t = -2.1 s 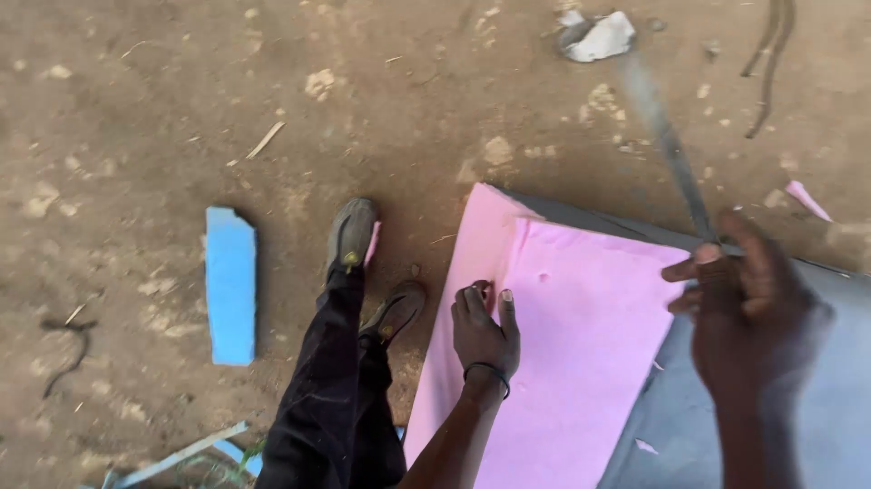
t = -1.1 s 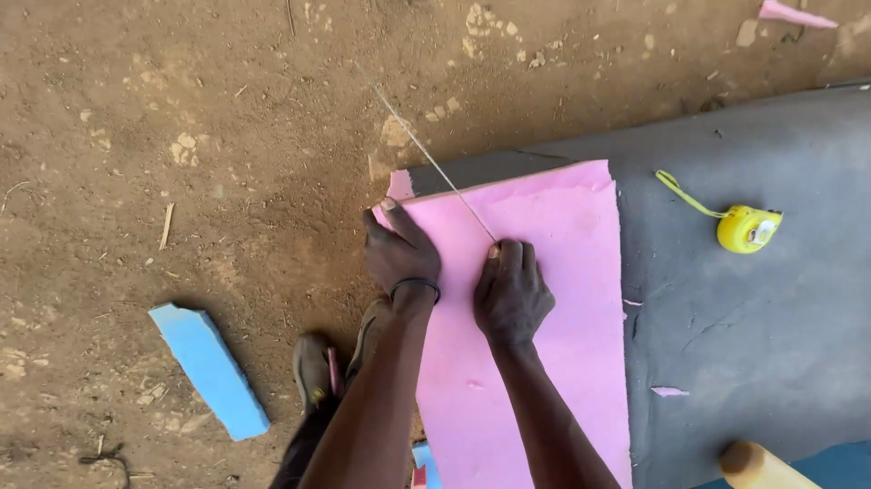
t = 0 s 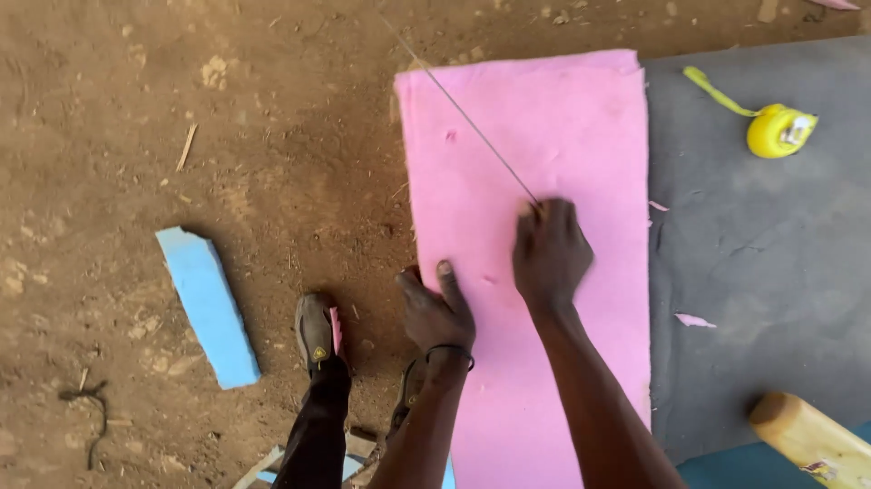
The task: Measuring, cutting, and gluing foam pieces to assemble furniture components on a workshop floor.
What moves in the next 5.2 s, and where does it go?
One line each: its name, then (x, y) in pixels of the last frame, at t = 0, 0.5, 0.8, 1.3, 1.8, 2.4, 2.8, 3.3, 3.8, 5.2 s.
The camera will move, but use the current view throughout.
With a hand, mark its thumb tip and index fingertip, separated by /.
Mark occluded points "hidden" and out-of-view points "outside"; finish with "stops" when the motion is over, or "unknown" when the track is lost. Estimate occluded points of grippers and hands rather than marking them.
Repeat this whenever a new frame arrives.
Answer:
hacksaw blade: (465, 117) (505, 133) (429, 188) (396, 151) (405, 168) (411, 206) (408, 239) (422, 271) (426, 292) (429, 360)
long pink foam strip: hidden hidden hidden (402, 140) (388, 143) (356, 170) (353, 186) (372, 188) (405, 175) (426, 197)
left hand: (446, 264)/(423, 272) (441, 254)/(413, 260) (425, 133)/(420, 148) (427, 153)/(423, 167) (408, 151)/(407, 171) (361, 164)/(359, 190) (351, 171)/(352, 197) (358, 182)/(348, 202) (422, 266)/(428, 273) (439, 328)/(439, 326)
right hand: (528, 213)/(539, 215) (541, 236)/(544, 248) (480, 288)/(481, 235) (431, 161)/(419, 152) (419, 164)/(417, 155) (415, 208)/(417, 208) (421, 245)/(419, 234) (430, 280)/(428, 268) (444, 309)/(436, 291) (444, 379)/(440, 359)

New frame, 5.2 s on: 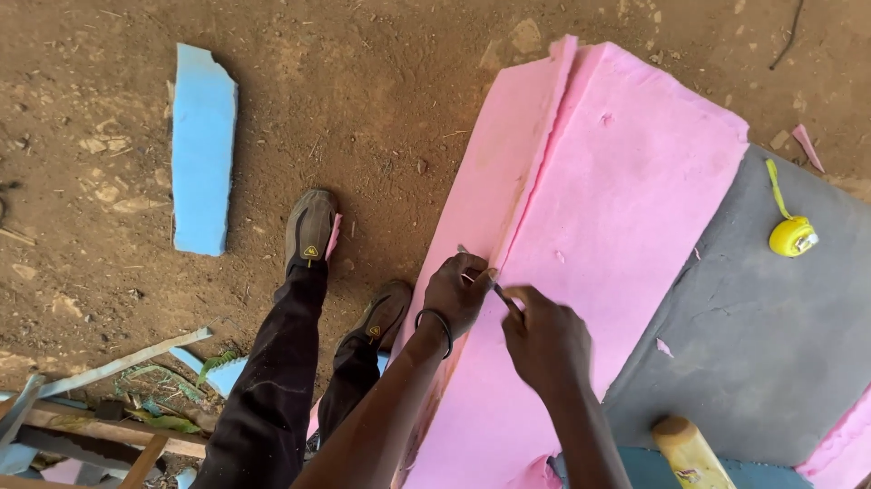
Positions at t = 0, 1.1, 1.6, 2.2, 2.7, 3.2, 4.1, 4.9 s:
hacksaw blade: (501, 295) (483, 326) (476, 344) (472, 373) (469, 396) (461, 406) (446, 372) (448, 349)
long pink foam strip: (536, 152) (444, 168) (411, 177) (391, 238) (370, 231) (362, 240) (387, 255) (390, 251)
left hand: (493, 272)/(485, 269) (463, 272)/(461, 278) (477, 305)/(443, 289) (448, 321)/(441, 326) (431, 321)/(422, 330) (415, 326)/(407, 335) (442, 360)/(434, 365) (432, 355)/(421, 365)
right hand: (515, 316)/(506, 298) (488, 339)/(484, 325) (484, 357)/(476, 339) (484, 398)/(477, 375) (480, 421)/(474, 397) (479, 449)/(476, 424) (427, 452)/(431, 459) (425, 432)/(429, 440)

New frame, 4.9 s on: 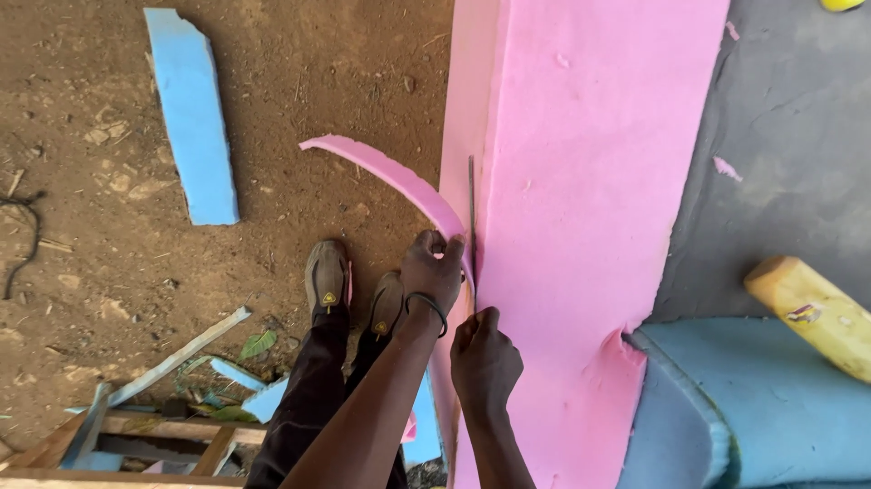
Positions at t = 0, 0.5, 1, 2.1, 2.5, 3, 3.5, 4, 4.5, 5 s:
hacksaw blade: (474, 236) (468, 248) (472, 400) (531, 330) (522, 326) (460, 336) (467, 281) (461, 286) (455, 331) (450, 379)
long pink foam strip: (395, 173) (393, 172) (351, 212) (363, 244) stops
small jagged pink foam scrap: hidden hidden hidden hidden hidden hidden (448, 304) (450, 308) (442, 313) (422, 305)
left hand: (454, 235)/(447, 252) (439, 235)/(431, 252) (416, 223)/(388, 239) (471, 227)/(450, 239) (461, 220)/(446, 219) (456, 322)/(450, 326) (459, 318)/(459, 317) (456, 317)/(455, 319) (441, 315)/(441, 313) (428, 308)/(423, 312)
right hand: (470, 330)/(477, 337) (465, 351)/(476, 352) outside/(481, 483) (508, 407)/(509, 396) (499, 404)/(501, 395) (466, 429)/(466, 425) (464, 367)/(466, 367) (458, 387)/(463, 390) (454, 424)/(456, 427) (452, 468)/(451, 474)

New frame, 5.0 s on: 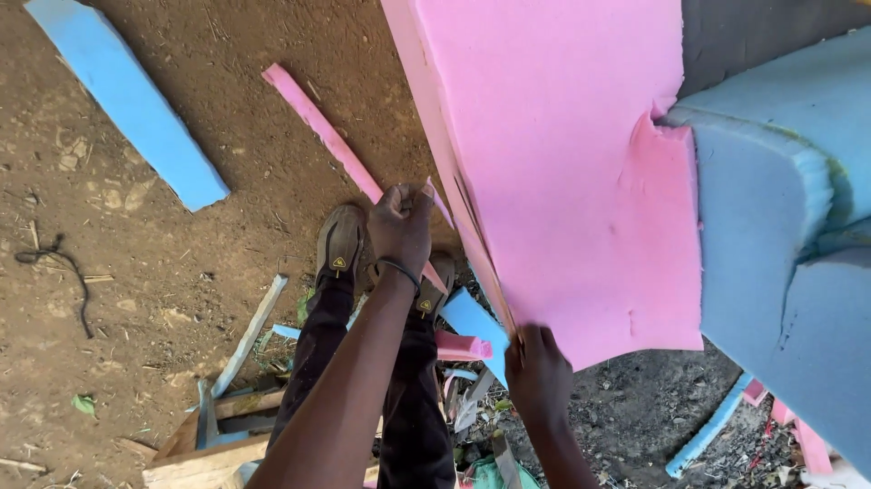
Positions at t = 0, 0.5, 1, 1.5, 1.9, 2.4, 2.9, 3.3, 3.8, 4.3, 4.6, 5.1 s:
hacksaw blade: (487, 255) (501, 303) (516, 343) (524, 368) (526, 370) (521, 375) (517, 379) (569, 304) (559, 232) (552, 198) (572, 207) (593, 235)
small jagged pink foam scrap: (440, 202) (419, 218) (428, 220) (428, 220) (428, 220) (428, 220) hidden hidden hidden hidden hidden hidden
short thin pink foam strip: hidden hidden (507, 322) (512, 328) (511, 328) (505, 340) (405, 241) hidden hidden hidden hidden hidden
left hand: (426, 181)/(425, 191) (449, 249)/(432, 250) (500, 296)/(491, 308) (492, 308)/(490, 319) (485, 310)/(482, 325) (473, 303)/(465, 314) (369, 199)/(366, 124) (648, 246)/(704, 235) (663, 240)/(675, 239) (594, 229)/(617, 196) (612, 226)/(631, 225) (638, 169)/(639, 166)
right hand: (519, 339)/(520, 344) (531, 373)/(531, 377) (540, 397)/(542, 404) (545, 415)/(548, 422) (535, 400)/(535, 405) (542, 433)/(544, 432) (520, 442)/(520, 431) (638, 328)/(660, 324) (628, 281)/(647, 281) (603, 286)/(619, 281) (611, 289)/(626, 278) (624, 304)/(635, 293)

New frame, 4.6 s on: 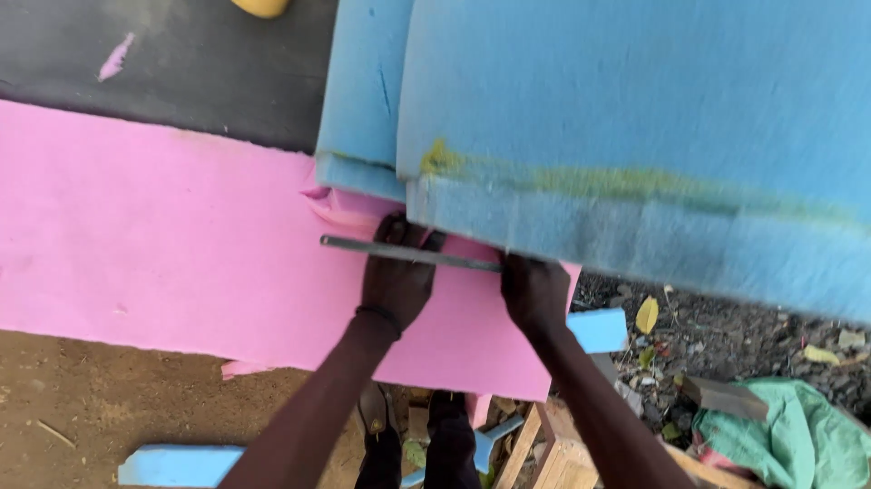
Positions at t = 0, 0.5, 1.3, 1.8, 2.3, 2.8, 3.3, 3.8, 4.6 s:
hacksaw blade: (415, 254) (459, 244) (436, 312) (443, 303) (496, 364) stops
left hand: (435, 247)/(447, 227) (380, 213)/(379, 211) (368, 246)/(367, 213) (403, 282)/(420, 243) (488, 296)/(497, 234) (472, 286)/(463, 249) (458, 283)/(458, 250) (383, 269)/(393, 241) (430, 284)/(416, 248)
right hand: (513, 265)/(508, 249) (542, 258)/(534, 244) (461, 344)/(471, 336) (473, 338)/(490, 320) (519, 255)/(521, 237) (514, 253)/(515, 244) (509, 308)/(509, 306) (467, 314)/(468, 318) (448, 273)/(449, 288)

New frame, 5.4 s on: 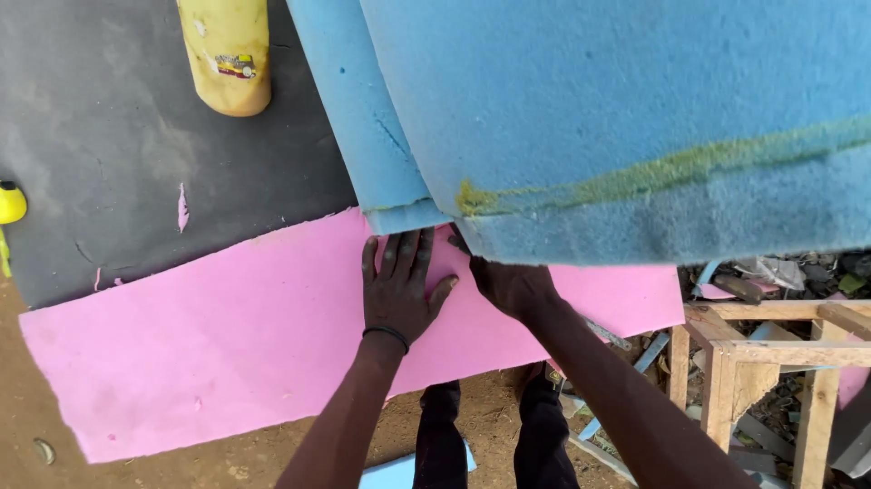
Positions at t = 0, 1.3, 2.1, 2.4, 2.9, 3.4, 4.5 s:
left hand: (455, 277)/(430, 232) (430, 292)/(410, 243) (532, 253)/(524, 216) (519, 256)/(497, 248) (512, 251)/(486, 252) (500, 245)/(471, 259) (540, 256)/(526, 194)
right hand: (462, 263)/(474, 267) (422, 271)/(432, 257) (535, 234)/(530, 221) (540, 209)/(536, 191) (596, 213)/(598, 188) (575, 188)/(588, 152) (622, 250)/(674, 240)

